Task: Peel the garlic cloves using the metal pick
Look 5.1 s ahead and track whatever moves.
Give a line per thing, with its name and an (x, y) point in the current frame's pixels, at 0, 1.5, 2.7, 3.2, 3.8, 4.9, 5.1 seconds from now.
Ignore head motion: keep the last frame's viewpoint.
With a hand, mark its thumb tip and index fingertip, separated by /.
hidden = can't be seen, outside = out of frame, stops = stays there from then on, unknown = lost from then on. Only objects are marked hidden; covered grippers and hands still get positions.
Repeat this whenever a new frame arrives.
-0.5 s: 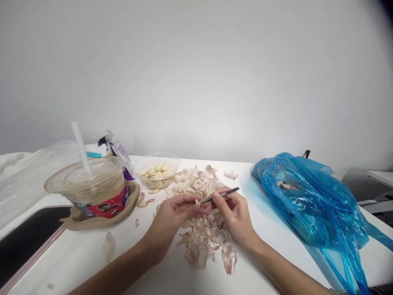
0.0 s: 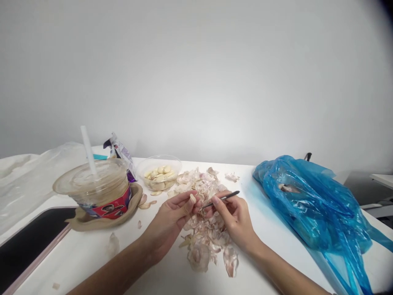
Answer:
metal pick: (221, 199) (224, 204) (215, 206) (215, 205) (213, 206) stops
garlic clove: (193, 199) (199, 201) stops
left hand: (196, 199)/(198, 194) (199, 201)/(203, 195) (201, 201)/(204, 199) (200, 201)/(203, 199) (199, 201)/(203, 201) stops
right hand: (215, 199)/(211, 206) (215, 206)/(208, 202) (211, 210)/(203, 205) (211, 209)/(203, 205) (209, 211)/(203, 206) stops

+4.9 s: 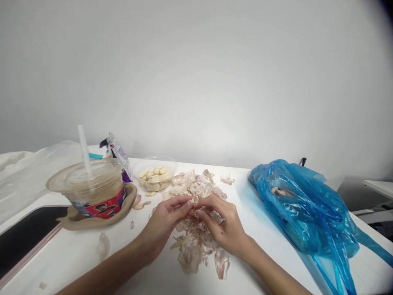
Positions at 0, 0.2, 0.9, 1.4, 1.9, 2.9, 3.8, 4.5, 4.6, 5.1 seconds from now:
metal pick: (203, 208) (202, 208) (206, 221) (206, 213) (210, 210) (210, 210) (209, 214) (207, 218) stops
left hand: (193, 203)/(198, 204) (193, 203)/(198, 204) (194, 203)/(201, 202) (195, 204)/(199, 203) (193, 203)/(197, 199) (190, 200)/(192, 197) (193, 204)/(196, 203) (194, 208)/(192, 212) (194, 209)/(192, 214) (192, 207)/(190, 209)
right hand: (201, 213)/(194, 209) (200, 214)/(195, 210) (201, 219)/(191, 215) (200, 216)/(192, 213) (202, 212)/(195, 210) (206, 209)/(196, 200) (200, 213)/(192, 211) (199, 217)/(191, 214) stops

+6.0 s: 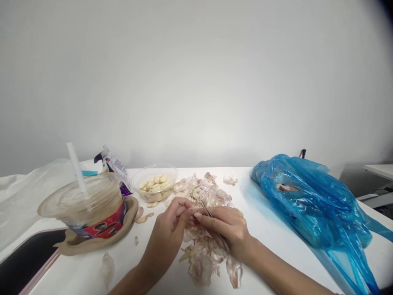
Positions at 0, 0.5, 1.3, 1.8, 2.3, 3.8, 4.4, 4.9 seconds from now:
metal pick: (215, 226) (215, 227) (217, 231) (222, 229) (220, 226) (230, 223) (229, 220) (231, 218)
garlic clove: (193, 213) (196, 217) (197, 219) (200, 218) (202, 216) (199, 213) stops
left hand: (193, 210)/(194, 211) (197, 213)/(196, 217) (196, 214)/(196, 221) (194, 212)/(196, 219) (202, 219)/(204, 205) (201, 220)/(201, 206) (201, 217)/(203, 205) (203, 217)/(202, 205)
right hand: (205, 226)/(195, 219) (205, 226)/(196, 221) (206, 231)/(197, 224) (211, 228)/(203, 224) (210, 228)/(204, 229) (216, 223)/(210, 214) (214, 222)/(209, 214) (215, 219)/(210, 216)

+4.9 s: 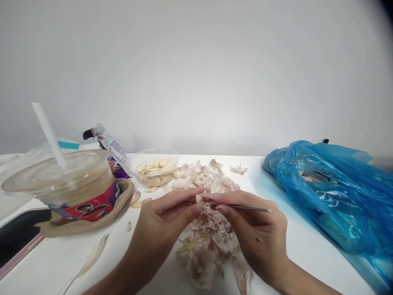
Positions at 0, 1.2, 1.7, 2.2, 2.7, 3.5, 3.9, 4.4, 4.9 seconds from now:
metal pick: (241, 207) (242, 205) (240, 201) (236, 202) (227, 209) (239, 200) (233, 197) (225, 200) (225, 196)
garlic clove: (199, 200) (198, 198) (198, 198) (200, 198) (200, 201) (201, 200) (198, 197) (195, 196) (189, 199)
left hand: (203, 205)/(203, 190) (199, 202)/(197, 189) (198, 202)/(196, 189) (200, 203)/(200, 190) (205, 206)/(206, 196) (203, 204)/(203, 192) (203, 201)/(202, 190) (198, 199)/(201, 191) (196, 198)/(196, 199)
right hand: (218, 208)/(211, 203) (219, 207)/(212, 203) (221, 205)/(213, 198) (218, 205)/(209, 201) (213, 212)/(202, 209) (221, 204)/(212, 197) (221, 200)/(213, 193) (221, 204)/(207, 195) (219, 200)/(209, 193)

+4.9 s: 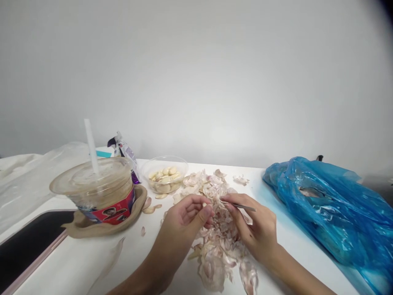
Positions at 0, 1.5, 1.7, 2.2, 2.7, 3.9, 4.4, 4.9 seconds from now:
metal pick: (238, 205) (230, 209) (228, 211) (222, 212) (220, 216) stops
right hand: (232, 208)/(224, 202) (226, 213)/(216, 209) (225, 215)/(215, 213) (222, 217)/(212, 215) stops

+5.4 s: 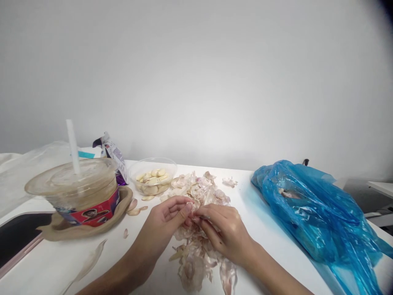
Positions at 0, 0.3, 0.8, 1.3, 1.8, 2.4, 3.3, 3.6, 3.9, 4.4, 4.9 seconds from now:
right hand: (203, 220)/(193, 218) (202, 221)/(193, 220) (200, 223)/(193, 227) (201, 221)/(192, 219) (202, 220)/(193, 218) (202, 221)/(195, 225) (200, 222)/(194, 226) stops

